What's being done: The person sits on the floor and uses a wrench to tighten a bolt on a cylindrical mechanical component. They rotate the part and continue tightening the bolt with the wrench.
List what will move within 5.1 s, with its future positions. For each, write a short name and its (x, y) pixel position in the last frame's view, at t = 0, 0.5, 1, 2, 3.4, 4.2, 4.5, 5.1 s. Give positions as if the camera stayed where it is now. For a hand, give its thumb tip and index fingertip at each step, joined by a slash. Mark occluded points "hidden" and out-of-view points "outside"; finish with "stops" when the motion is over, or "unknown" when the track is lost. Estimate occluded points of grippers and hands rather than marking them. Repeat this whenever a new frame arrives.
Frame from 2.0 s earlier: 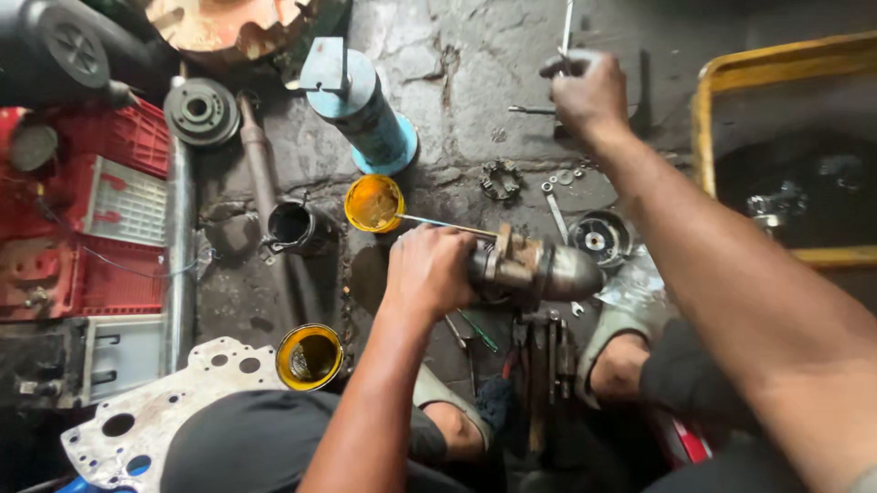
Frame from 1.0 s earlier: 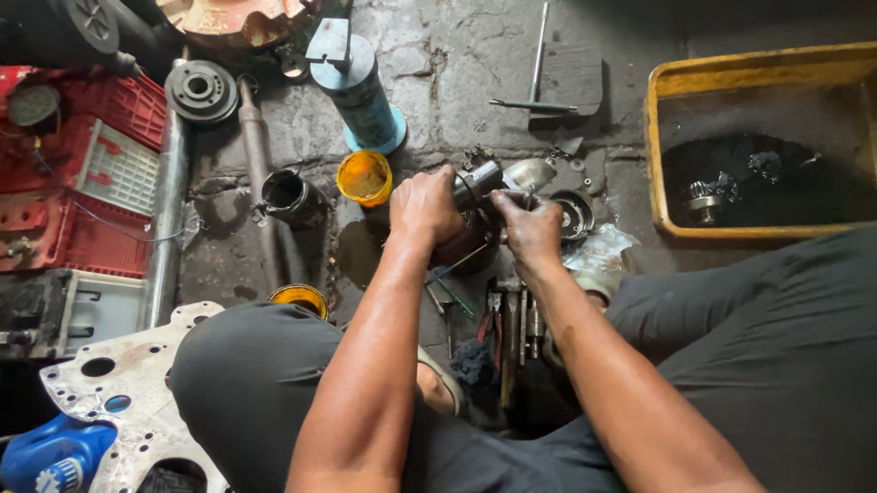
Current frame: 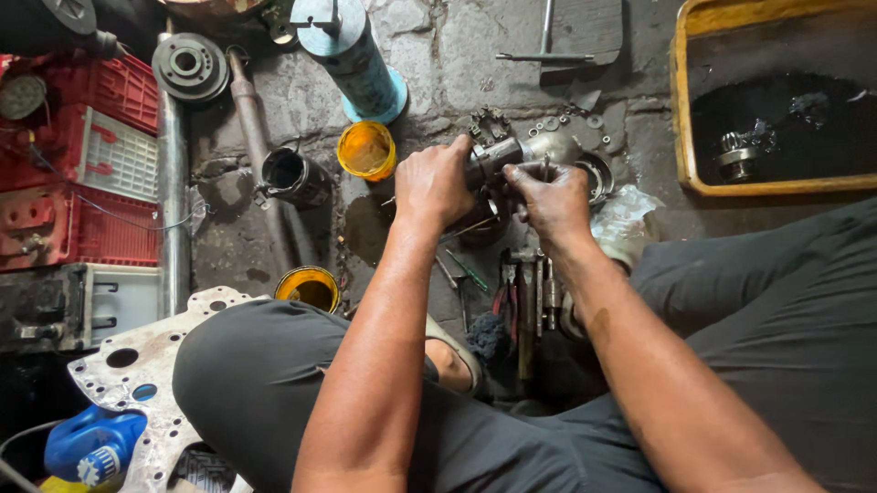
small steel wrench: (525, 167) (525, 167) (519, 171) (517, 179) (572, 158) (508, 180) stops
left hand: (458, 184)/(459, 157) (459, 184)/(461, 155) (464, 184)/(459, 157) (461, 187)/(456, 161) (458, 178)/(459, 155) (465, 182)/(461, 153) (487, 191)/(463, 152) (498, 185)/(464, 164)
right hand: (506, 168)/(509, 173) (507, 168)/(511, 175) (501, 173)/(504, 174) (503, 170)/(517, 178) (553, 153)/(561, 187) (501, 187)/(505, 176) (503, 184)/(504, 174) (508, 183)/(506, 168)

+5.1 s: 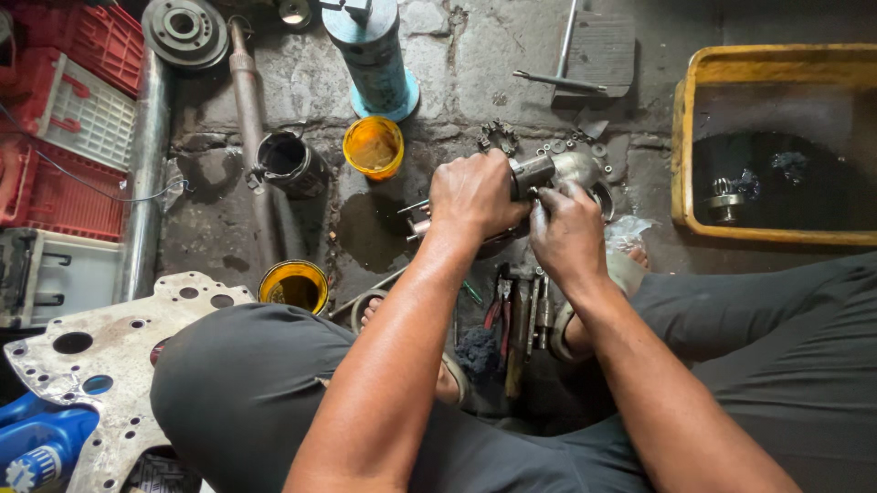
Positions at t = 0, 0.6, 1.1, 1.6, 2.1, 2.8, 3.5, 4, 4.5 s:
left hand: (525, 205)/(492, 179) (523, 204)/(494, 180) (508, 194)/(494, 180) (522, 201)/(496, 179) (518, 201)/(496, 178) (508, 196)/(494, 177) (517, 203)/(493, 182) (507, 194)/(491, 177) (514, 200)/(491, 177)

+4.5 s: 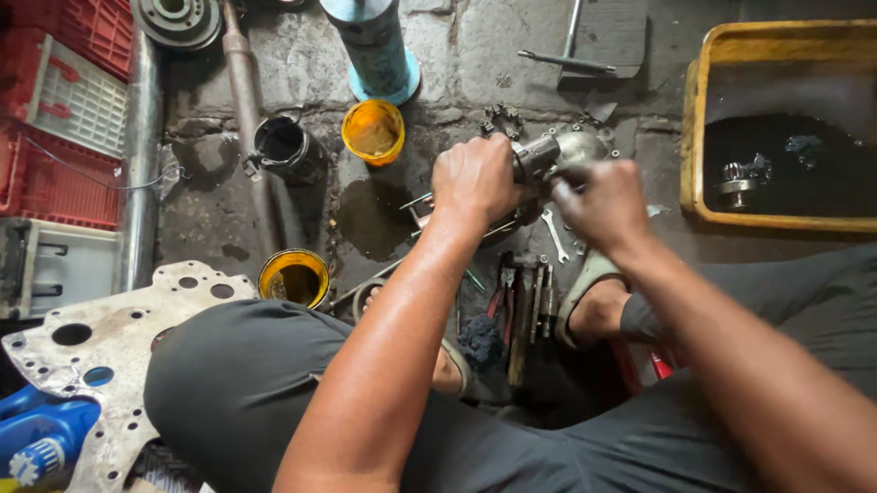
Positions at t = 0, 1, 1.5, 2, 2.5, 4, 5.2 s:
small steel wrench: (555, 175) (549, 181) (546, 184) (543, 181) (539, 178) hidden (556, 205)
left hand: (522, 188)/(498, 165) (523, 186)/(496, 162) (508, 179)/(496, 159) (502, 177)/(495, 160) (499, 178)/(495, 158) (497, 171)/(494, 156) (506, 193)/(496, 162)
right hand: (555, 178)/(553, 163) (553, 172)/(551, 154) (541, 197)/(538, 181) (540, 190)/(537, 179) (535, 185)/(538, 183) (560, 172)/(571, 178) (552, 211)/(546, 186)

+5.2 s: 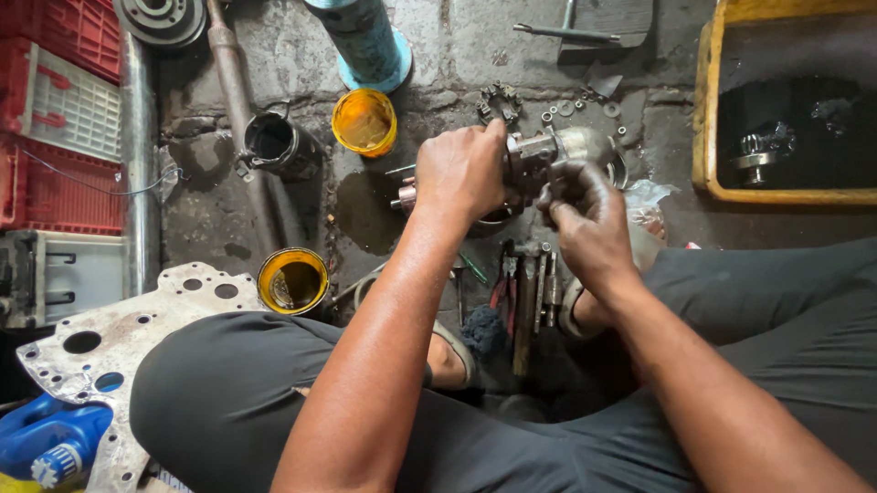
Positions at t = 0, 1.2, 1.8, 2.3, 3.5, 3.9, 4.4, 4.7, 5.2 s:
small steel wrench: (552, 190) (534, 176) (536, 177) (533, 173) (534, 173) (534, 173) (534, 173) (534, 171) (532, 166)
left hand: (500, 180)/(488, 148) (494, 173)/(488, 146) (495, 170)/(490, 147) (492, 164)/(489, 144) (497, 174)/(488, 147) (491, 168)/(489, 149) (496, 166)/(486, 148) (491, 163)/(485, 145) (495, 172)/(486, 150)
right hand: (548, 198)/(541, 171) (529, 191)/(527, 177) (530, 193)/(531, 180) (532, 195)/(533, 172) (533, 190)/(533, 172) (531, 180)/(539, 188) (529, 189)/(536, 185) (539, 190)/(535, 169) (537, 183)/(531, 165)

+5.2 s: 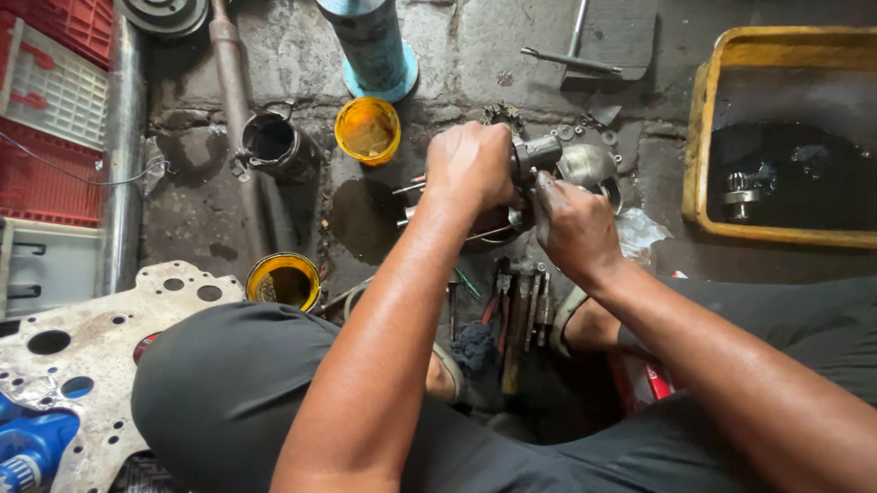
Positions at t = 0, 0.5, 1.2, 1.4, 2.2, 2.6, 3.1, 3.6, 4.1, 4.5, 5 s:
small steel wrench: (539, 178) (530, 168) (530, 168) (532, 173) (587, 190) (575, 209) (541, 207) (539, 203) stops
left hand: (502, 181)/(494, 159) (515, 201)/(482, 158) (512, 202)/(480, 158) (514, 202)/(484, 153) (522, 197)/(497, 165) (545, 196)/(496, 169) (531, 189)/(499, 165) (525, 195)/(501, 165) (519, 192)/(501, 166) (520, 189)/(502, 165) (523, 181)/(502, 168)
right hand: (542, 195)/(537, 178) (531, 194)/(531, 162) (540, 193)/(538, 173) (538, 197)/(539, 172) (568, 188)/(560, 181) (564, 220)/(569, 213) (538, 226)/(545, 220) (538, 223)/(539, 219) (543, 219)/(539, 217) (538, 219)/(540, 219) (551, 188)/(562, 196)

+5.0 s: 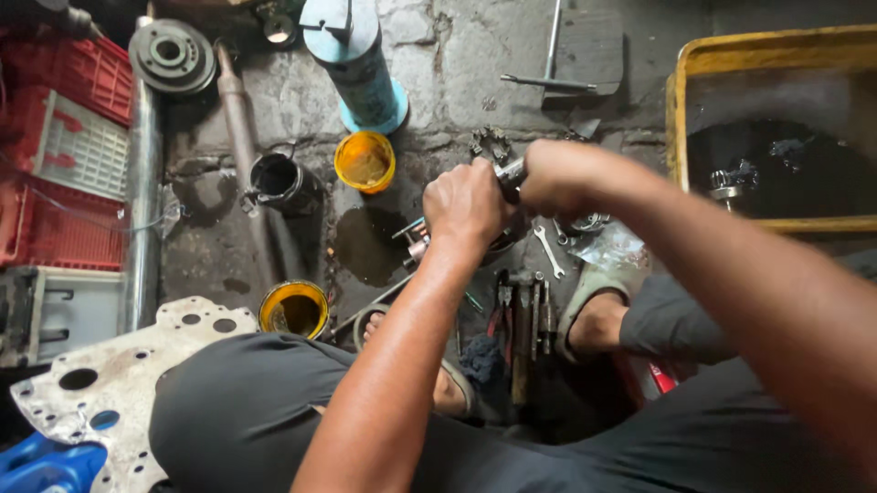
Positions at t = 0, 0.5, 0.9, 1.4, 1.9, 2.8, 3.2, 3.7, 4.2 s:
small steel wrench: (523, 214) (524, 211) (524, 210) (524, 210) (537, 201) (527, 208) (525, 208) (525, 204) (537, 203)
left hand: (505, 199)/(485, 188) (503, 197)/(484, 187) (489, 191)/(483, 186) (501, 201)/(485, 188) (496, 196)/(483, 185) (491, 197)/(485, 180) stops
right hand: (532, 204)/(543, 211) (525, 226)/(528, 226) (535, 209)/(545, 213) (528, 228)/(529, 222) (536, 211)/(550, 213) (528, 223)/(526, 218) (525, 220)/(534, 223) (524, 216)/(527, 216) (533, 213)/(539, 210)

